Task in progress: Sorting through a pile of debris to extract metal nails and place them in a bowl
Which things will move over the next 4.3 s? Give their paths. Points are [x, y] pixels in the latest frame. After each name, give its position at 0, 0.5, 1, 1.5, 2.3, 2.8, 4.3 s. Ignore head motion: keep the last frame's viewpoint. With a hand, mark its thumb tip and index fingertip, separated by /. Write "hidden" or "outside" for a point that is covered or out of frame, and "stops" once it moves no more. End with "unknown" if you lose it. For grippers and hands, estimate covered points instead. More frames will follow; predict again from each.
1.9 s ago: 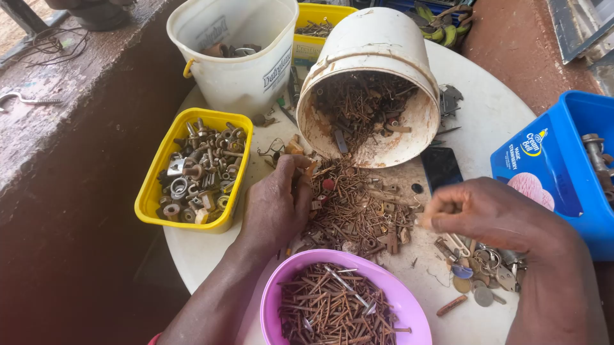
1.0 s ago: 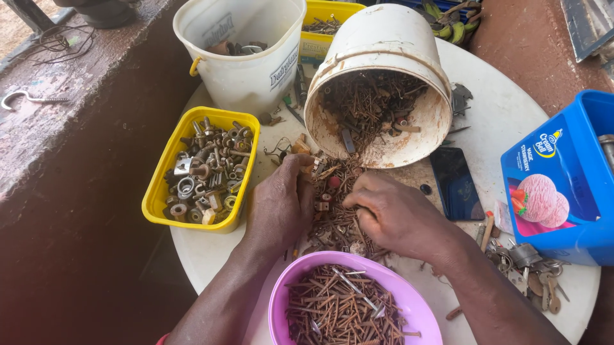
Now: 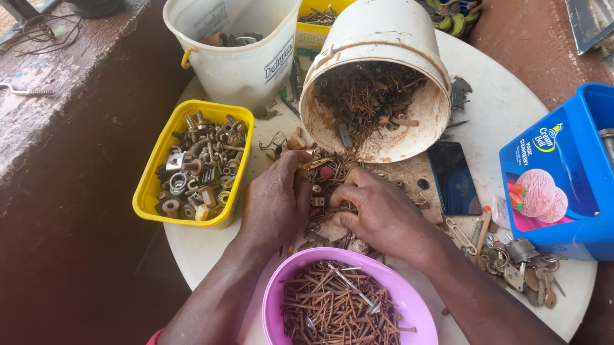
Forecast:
small bunch of rusty nails: [342, 207] [373, 176] [371, 179] [338, 310] hidden hidden hidden
left hand: [305, 176]/[309, 158] [304, 174]/[309, 157] [305, 178]/[307, 162] [302, 177]/[308, 161] [303, 175]/[309, 159] [310, 177]/[320, 158] [316, 176]/[326, 155]
right hand: [337, 215]/[333, 205] [369, 188]/[364, 177] [373, 189]/[366, 180] [343, 320]/[323, 309] outside [408, 199]/[400, 196] [385, 176]/[377, 178]

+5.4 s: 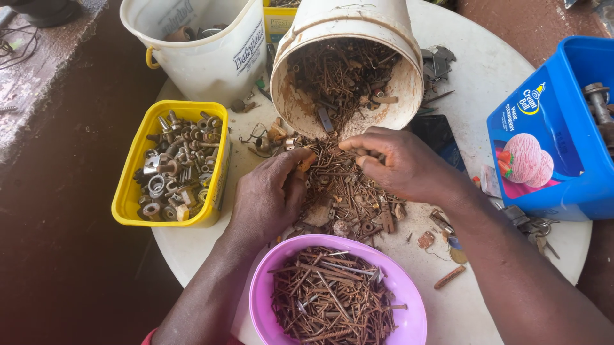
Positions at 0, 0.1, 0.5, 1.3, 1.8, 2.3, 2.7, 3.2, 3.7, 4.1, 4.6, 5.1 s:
small square metal fitting: hidden hidden hidden hidden hidden hidden hidden hidden [351, 180] [330, 180] [321, 170] [311, 169]
small metal nut: hidden hidden hidden hidden hidden hidden [328, 170] [301, 170] [310, 179] [309, 182] [302, 174] [299, 170]
left hand: [302, 171]/[313, 148] [302, 170]/[310, 146] [292, 169]/[293, 134] [300, 168]/[311, 155] [330, 177]/[315, 180] [314, 176]/[315, 177] [322, 176]/[336, 168] [304, 179]/[318, 158] [325, 191]/[332, 170] [330, 186]/[335, 176] [320, 175]/[322, 166] [312, 175]/[320, 158]
right hand: [363, 157]/[340, 146] [352, 158]/[335, 151] [339, 168]/[338, 173] [364, 157]/[357, 162] [373, 161]/[367, 158] [388, 170]/[382, 168] [331, 174]/[331, 169] [375, 181]/[378, 185] [359, 177]/[351, 174] [344, 170]/[336, 167] [369, 152]/[360, 154] [379, 150]/[368, 156]

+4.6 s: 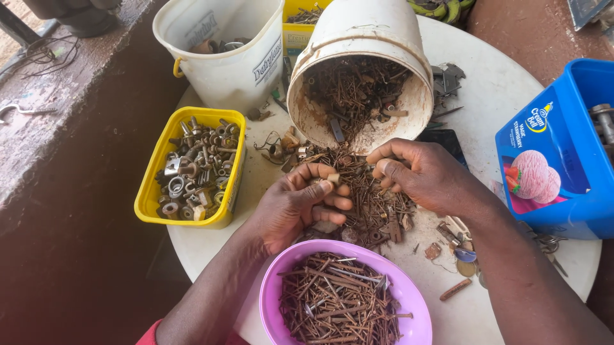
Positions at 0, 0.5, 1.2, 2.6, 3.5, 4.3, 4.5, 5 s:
small square metal fitting: [333, 179] [323, 177] [307, 178] [305, 178] [305, 178] [304, 178] [305, 176] [317, 180]
left hand: [332, 184]/[334, 175] [324, 183]/[332, 167] [314, 180]/[321, 167] [310, 183]/[319, 171] [311, 183]/[319, 171] [308, 182]/[318, 169] [308, 182]/[320, 167] [309, 194]/[328, 163]
right hand: [380, 163]/[371, 165] [390, 162]/[378, 167] [381, 165]/[372, 165] [368, 195]/[359, 196] [393, 200]/[384, 204] [376, 191]/[367, 195] [372, 194]/[362, 192] [372, 193]/[369, 196]

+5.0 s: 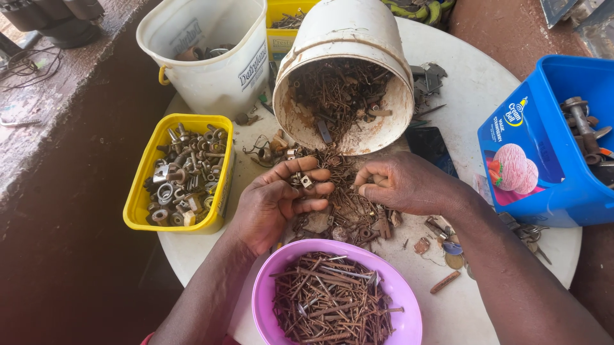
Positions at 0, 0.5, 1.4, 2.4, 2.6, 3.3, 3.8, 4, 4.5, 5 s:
small square metal fitting: [306, 181] [226, 145] hidden hidden hidden hidden hidden hidden hidden hidden
small metal nut: [296, 179] [216, 148] hidden hidden hidden hidden hidden hidden hidden hidden
small tarnished hex nut: hidden hidden hidden hidden [331, 188] [323, 189] [314, 180] [288, 182] hidden hidden
small silver screw: hidden hidden hidden hidden hidden [371, 184] [370, 185] [373, 177] [226, 136] hidden
left hand: [298, 195]/[316, 164] [233, 151]/[239, 126] [311, 197]/[303, 194] [311, 183]/[322, 178] [321, 191]/[329, 182] [325, 200]/[322, 188] [312, 189]/[309, 177] [290, 194]/[283, 179] [188, 165]/[173, 161] [195, 164]/[201, 151]
right hand: [361, 192]/[358, 195] [358, 196]/[359, 202] [341, 204]/[334, 202] [339, 198]/[338, 197] [340, 193]/[339, 193] [357, 145]/[336, 169] [360, 151]/[337, 162] [368, 144]/[345, 152] [197, 83]/[181, 105] [315, 153]/[306, 147]

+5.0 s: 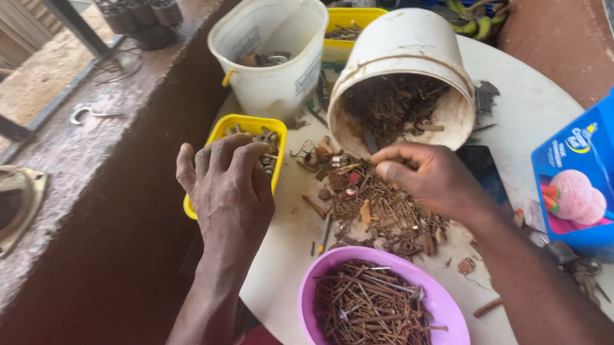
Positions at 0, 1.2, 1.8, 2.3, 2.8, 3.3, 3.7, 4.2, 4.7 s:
left hand: [256, 163]/[264, 151] [352, 197]/[358, 192] [359, 205]/[356, 203] [332, 176]/[340, 156] [342, 180]/[338, 174] [326, 179]/[331, 162] [325, 178]/[332, 161] [325, 182]/[333, 163] [324, 184]/[333, 164]
right hand: [369, 161]/[358, 154] [392, 167]/[383, 167] [390, 192]/[382, 197] [377, 180]/[374, 178] [411, 165]/[404, 166] [410, 197]/[400, 196] [406, 198]/[401, 197] [411, 199]/[396, 197] [408, 223]/[390, 230]

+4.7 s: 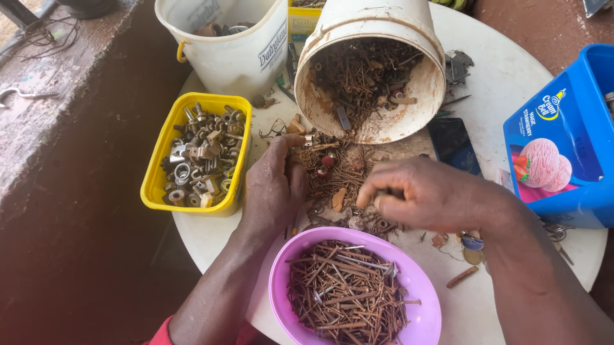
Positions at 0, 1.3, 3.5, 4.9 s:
left hand: [294, 165]/[302, 143] [299, 159]/[308, 140] [298, 159]/[305, 140] [312, 168]/[320, 165]
right hand: [381, 202]/[363, 210] [373, 220]/[378, 222] [588, 104]/[581, 93] [375, 168]/[359, 155]

